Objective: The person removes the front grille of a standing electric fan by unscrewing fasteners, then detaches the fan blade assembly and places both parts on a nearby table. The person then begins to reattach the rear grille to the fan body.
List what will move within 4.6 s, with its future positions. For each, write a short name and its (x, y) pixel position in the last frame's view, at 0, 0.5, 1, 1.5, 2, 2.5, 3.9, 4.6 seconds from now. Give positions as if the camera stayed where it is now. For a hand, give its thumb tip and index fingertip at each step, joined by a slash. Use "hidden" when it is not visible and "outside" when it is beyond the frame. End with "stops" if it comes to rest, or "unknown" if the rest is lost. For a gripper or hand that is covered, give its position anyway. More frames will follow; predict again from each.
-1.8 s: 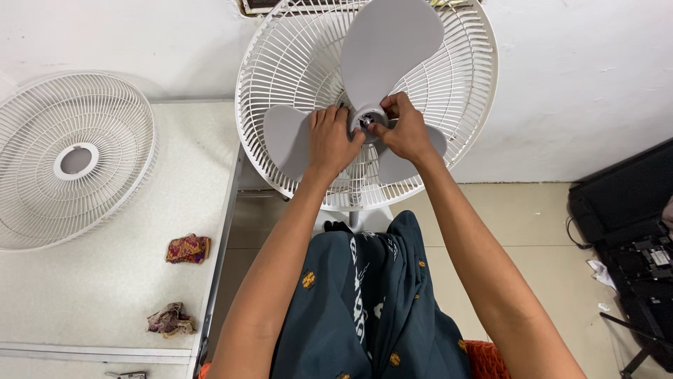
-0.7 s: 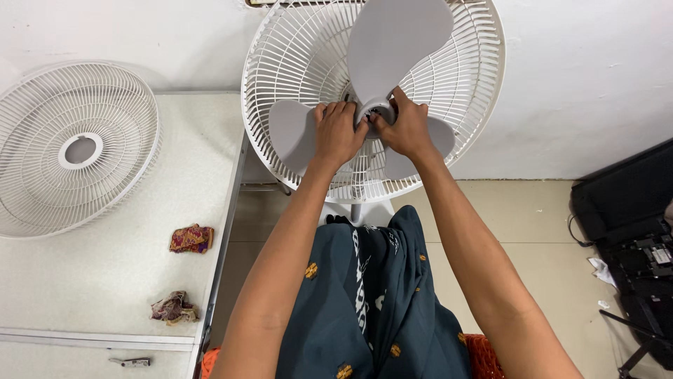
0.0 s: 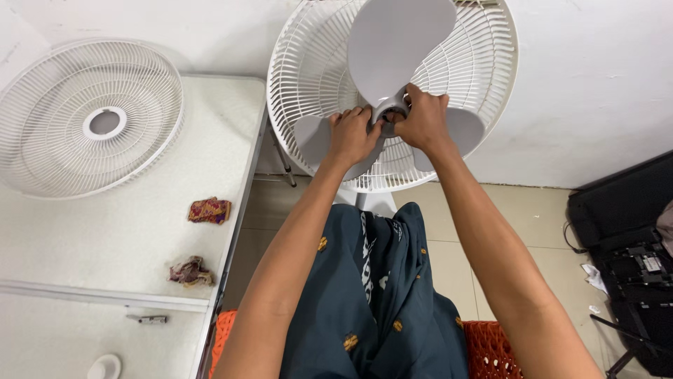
gray three-blade fan propeller: (390, 114) (322, 131) (163, 177) (49, 253) outside outside outside outside
left hand: (379, 124)/(370, 115) (326, 137)/(309, 129) (177, 184)/(180, 185) (71, 258)/(87, 255) (42, 308)/(44, 302) (131, 308)/(91, 305) (116, 281)/(100, 270) (110, 286)/(98, 281)
right hand: (392, 119)/(404, 100) (333, 127)/(337, 94) (235, 174)/(226, 157) (169, 253)/(157, 229) (123, 277)/(106, 270) (115, 278)/(103, 271) (131, 275)/(119, 247) (131, 272)/(120, 244)

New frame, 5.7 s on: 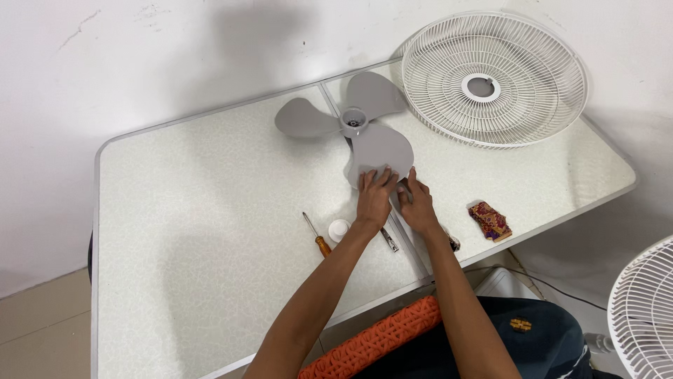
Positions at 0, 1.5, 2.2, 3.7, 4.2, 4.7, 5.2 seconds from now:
gray three-blade fan propeller: (353, 120) (355, 135) stops
left hand: (383, 195)/(396, 173) (496, 221)/(508, 199) outside outside outside outside outside
right hand: (399, 192)/(412, 168) (508, 208)/(509, 192) outside outside outside outside outside

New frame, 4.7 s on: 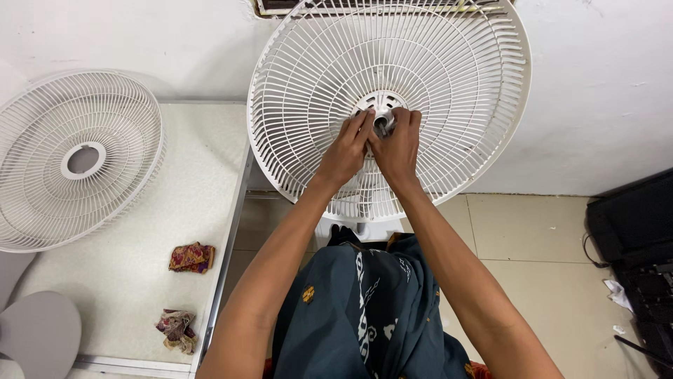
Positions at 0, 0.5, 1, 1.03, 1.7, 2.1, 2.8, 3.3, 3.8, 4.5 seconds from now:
left hand: (363, 142)/(373, 111) (359, 150)/(367, 97) (361, 150)/(367, 96) (361, 150)/(367, 96) (358, 145)/(368, 97) (358, 149)/(368, 98) (359, 146)/(369, 95) stops
right hand: (366, 127)/(392, 110) (368, 120)/(387, 108) (362, 128)/(380, 109) (361, 129)/(380, 109) (367, 132)/(376, 109) (370, 132)/(373, 115) (368, 123)/(393, 109) (370, 128)/(387, 113) (381, 136)/(378, 107) (376, 134)/(367, 109)

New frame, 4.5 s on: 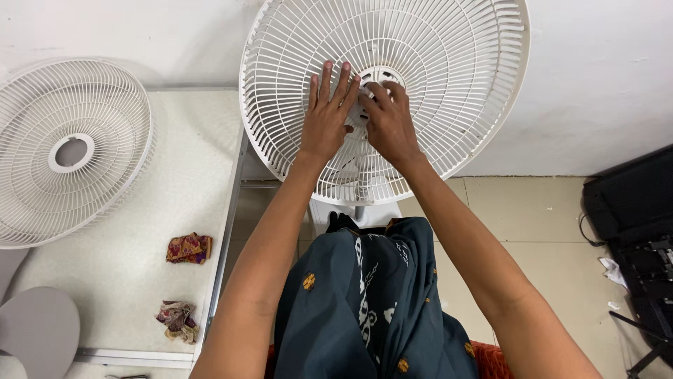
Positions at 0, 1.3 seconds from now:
right hand: (372, 117)/(362, 91) (366, 113)/(382, 80)

